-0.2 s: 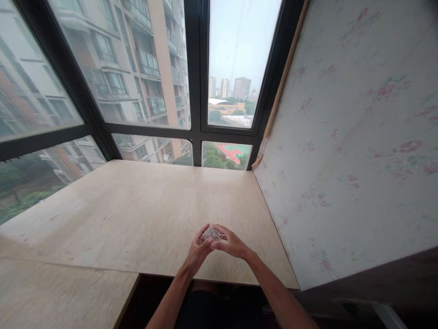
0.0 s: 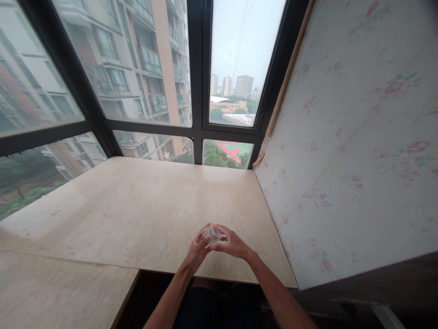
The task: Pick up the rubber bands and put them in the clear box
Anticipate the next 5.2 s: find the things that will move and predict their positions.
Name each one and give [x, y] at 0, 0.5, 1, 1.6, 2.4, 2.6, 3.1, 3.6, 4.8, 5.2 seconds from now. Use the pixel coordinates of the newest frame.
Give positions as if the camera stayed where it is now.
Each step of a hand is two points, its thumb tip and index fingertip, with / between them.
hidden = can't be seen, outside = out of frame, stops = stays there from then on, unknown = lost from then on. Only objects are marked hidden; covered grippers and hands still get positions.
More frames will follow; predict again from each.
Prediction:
small clear plastic box: [212, 235] [208, 229] [212, 231] [209, 234] [191, 244] [188, 243] [157, 230] [153, 213] [244, 234] [246, 232]
clear plastic box lid: [214, 232] [209, 226] [212, 228] [210, 232] [193, 239] [195, 233] [241, 239] [255, 246] [273, 247] [272, 239]
bunch of colored rubber bands: [212, 235] [209, 228] [212, 230] [210, 234] [194, 243] [192, 242] [178, 227] [167, 216] stops
left hand: [208, 235]/[210, 223] [199, 223]/[216, 222] [197, 227]/[215, 224] [207, 240]/[207, 224] [187, 249]/[192, 232] [176, 243]/[186, 232] [152, 219]/[159, 220] [161, 207]/[153, 206] [249, 243]/[242, 226] [246, 241]/[242, 223]
right hand: [212, 248]/[211, 226] [213, 244]/[215, 217] [211, 240]/[213, 222] [212, 245]/[211, 227] [197, 243]/[193, 234] [196, 238]/[193, 228] [232, 238]/[233, 233] [254, 243]/[254, 240] [273, 248]/[273, 244] [276, 256]/[274, 250]

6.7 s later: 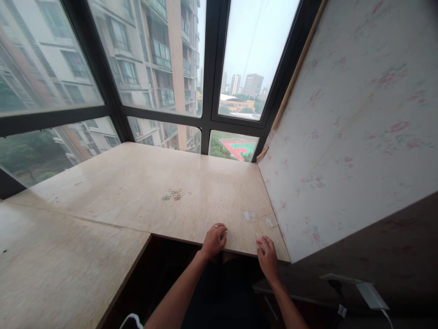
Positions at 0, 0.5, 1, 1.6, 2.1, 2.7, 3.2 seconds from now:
left hand: [224, 235]/[228, 230] [223, 235]/[227, 232] [223, 234]/[227, 232] [224, 234]/[227, 231] [224, 235]/[228, 232] [216, 228]/[220, 226] [172, 202]/[164, 197]
right hand: [260, 246]/[256, 242] [259, 247]/[256, 242] [259, 246]/[256, 242] [256, 238]/[255, 237] [256, 239]/[255, 238] [254, 242]/[255, 238] [253, 243]/[254, 239]

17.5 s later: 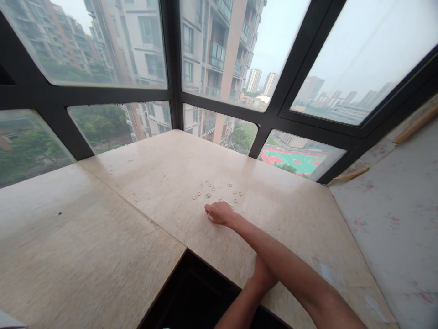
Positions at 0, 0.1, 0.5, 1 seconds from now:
red rubber band: [207, 210] [207, 211] [217, 213] [293, 243]
right hand: [209, 215]/[208, 213] [210, 215]/[209, 213] [219, 215]/[218, 214] [294, 242]/[294, 243]

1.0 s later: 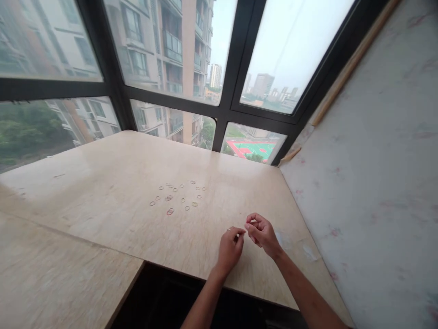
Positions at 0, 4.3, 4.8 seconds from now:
left hand: [240, 237]/[244, 237] [222, 224]/[223, 222] [170, 213]/[167, 211]
right hand: [244, 224]/[247, 224] [284, 251]/[280, 245] [254, 253]/[249, 253]

